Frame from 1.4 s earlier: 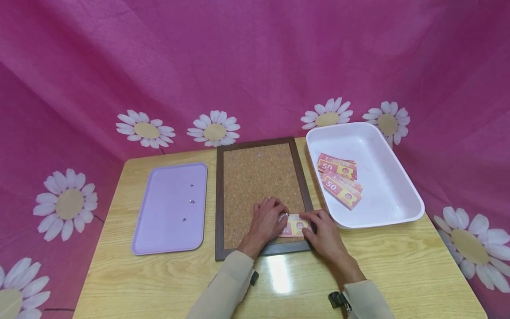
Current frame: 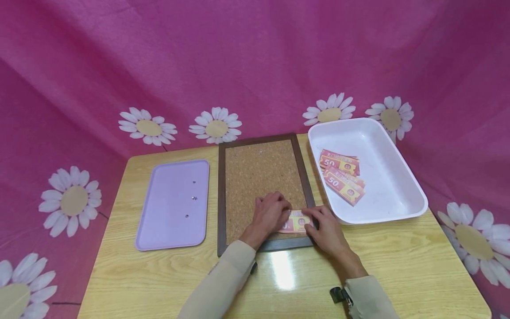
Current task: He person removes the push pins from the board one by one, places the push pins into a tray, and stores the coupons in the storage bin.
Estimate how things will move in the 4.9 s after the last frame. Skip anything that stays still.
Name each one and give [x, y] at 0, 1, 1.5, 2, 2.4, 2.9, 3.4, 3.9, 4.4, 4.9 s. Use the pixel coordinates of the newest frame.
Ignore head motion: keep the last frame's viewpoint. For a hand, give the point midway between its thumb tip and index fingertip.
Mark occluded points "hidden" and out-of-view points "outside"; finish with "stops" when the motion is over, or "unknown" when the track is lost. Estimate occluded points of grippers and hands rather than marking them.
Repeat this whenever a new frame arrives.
pink and yellow 50 coupon: [293, 222] [293, 223] [292, 222] [291, 220] [293, 217] [298, 208] [308, 198] [319, 191] [330, 186] [336, 185]
small silver push pin: hidden hidden hidden [282, 209] [275, 206] [264, 204] [253, 203] [241, 204] [224, 201] [212, 202]
left hand: [291, 207] [290, 208] [287, 208] [284, 207] [277, 204] [268, 202] [256, 201] [244, 200] [229, 199] [217, 200]
right hand: [306, 215] [306, 215] [305, 214] [304, 212] [305, 209] [312, 201] [324, 192] [335, 186] [347, 182] [352, 180]

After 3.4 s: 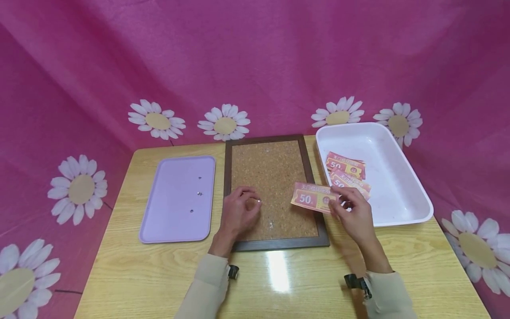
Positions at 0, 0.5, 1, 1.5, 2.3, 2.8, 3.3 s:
pink and yellow 50 coupon: [315, 198] [326, 192] [338, 188] [343, 188] [354, 180] [351, 184] hidden
small silver push pin: [259, 201] [247, 201] [230, 198] [218, 198] [200, 202] [190, 209] hidden
left hand: [262, 199] [250, 198] [235, 196] [223, 196] [206, 199] [203, 205] unknown
right hand: [331, 193] [342, 188] [354, 184] [359, 183] [370, 182] [366, 185] unknown

